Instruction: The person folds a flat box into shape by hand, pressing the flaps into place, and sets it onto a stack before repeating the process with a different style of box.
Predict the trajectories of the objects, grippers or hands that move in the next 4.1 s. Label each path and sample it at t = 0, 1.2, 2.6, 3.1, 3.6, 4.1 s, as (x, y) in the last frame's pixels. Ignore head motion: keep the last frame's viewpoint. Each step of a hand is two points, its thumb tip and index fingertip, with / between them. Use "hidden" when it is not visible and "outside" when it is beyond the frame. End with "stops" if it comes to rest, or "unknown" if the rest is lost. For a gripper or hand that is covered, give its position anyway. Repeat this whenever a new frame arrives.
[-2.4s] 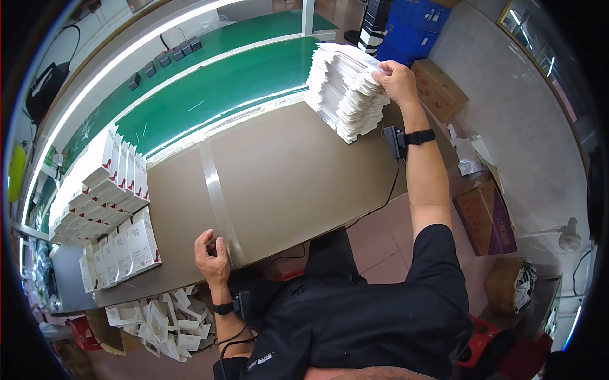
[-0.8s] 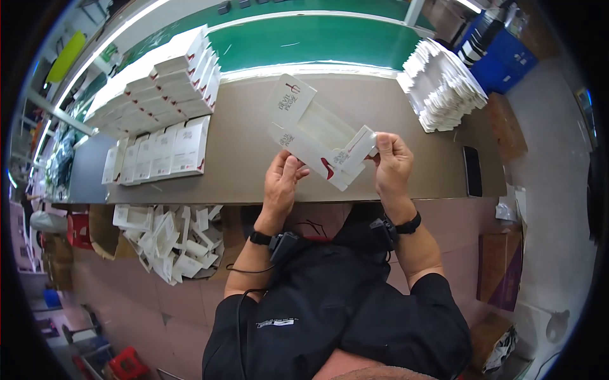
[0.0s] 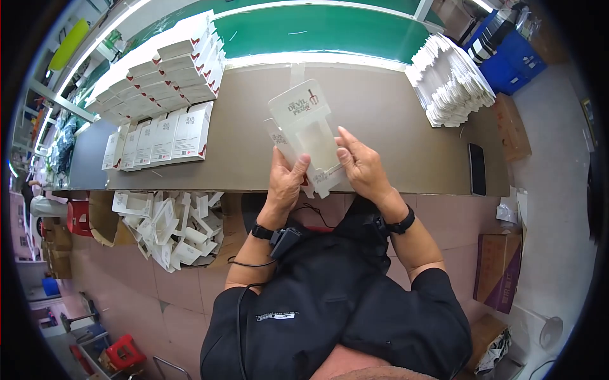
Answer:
white printed cardboard box: (306, 136) (324, 147) (333, 161) (329, 169) stops
left hand: (303, 151)/(298, 139) (287, 146)/(295, 133) (322, 177)/(294, 123) (324, 190)/(302, 143) (310, 183)/(297, 142) (311, 176)/(293, 142)
right hand: (337, 150)/(340, 128) (344, 155)/(340, 131) (352, 163)/(364, 114) (354, 168)/(369, 132) (353, 160)/(370, 134) (354, 162)/(368, 134)

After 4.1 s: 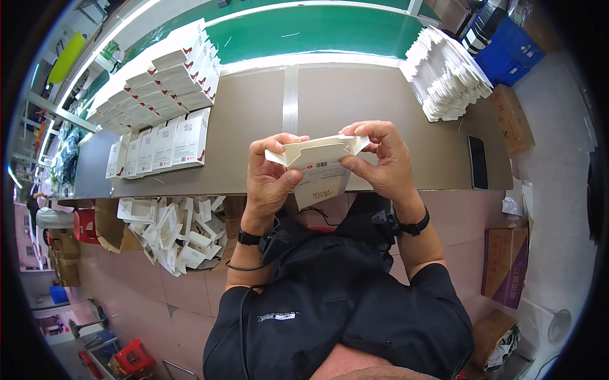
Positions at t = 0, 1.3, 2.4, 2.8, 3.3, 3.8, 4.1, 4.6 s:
white printed cardboard box: (320, 170) (324, 181) (327, 175) (326, 175) (326, 175) (330, 172) stops
left hand: (300, 177)/(281, 144) (313, 182)/(319, 159) (310, 171)/(311, 152) (311, 171)/(310, 148) (315, 174)/(310, 145) (323, 182)/(308, 142) (324, 184)/(313, 157) (327, 186)/(316, 157)
right hand: (343, 161)/(356, 131) (343, 168)/(333, 150) (347, 162)/(345, 135) (342, 163)/(342, 133) (341, 166)/(339, 143) (346, 165)/(344, 148) (348, 168)/(343, 156) (346, 168)/(346, 149)

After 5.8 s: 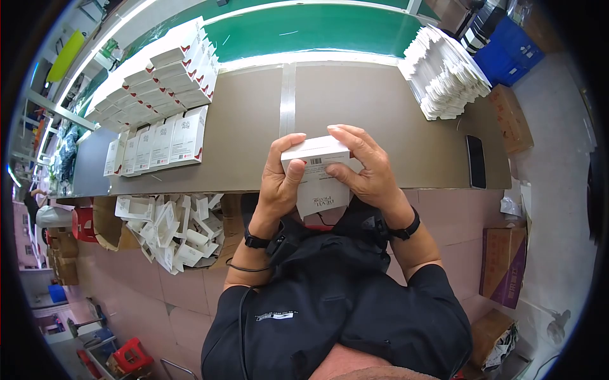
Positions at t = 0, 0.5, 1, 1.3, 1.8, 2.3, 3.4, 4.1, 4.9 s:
white printed cardboard box: (319, 173) (315, 168) (309, 168) (302, 166) (294, 162) (297, 166) (249, 164) (132, 158) (126, 152)
left hand: (305, 165)/(299, 138) (300, 164)/(294, 136) (294, 160)/(288, 136) (284, 158)/(280, 136) (259, 151)/(263, 136) (268, 155)/(262, 137) (230, 200)/(206, 151) (136, 173)/(121, 177) (131, 163)/(113, 173)
right hand: (329, 167)/(332, 131) (330, 162)/(335, 126) (326, 164)/(330, 130) (321, 167)/(323, 132) (318, 171)/(316, 141) (321, 165)/(319, 140) (321, 150)/(322, 125) (300, 150)/(302, 131) (289, 147)/(294, 130)

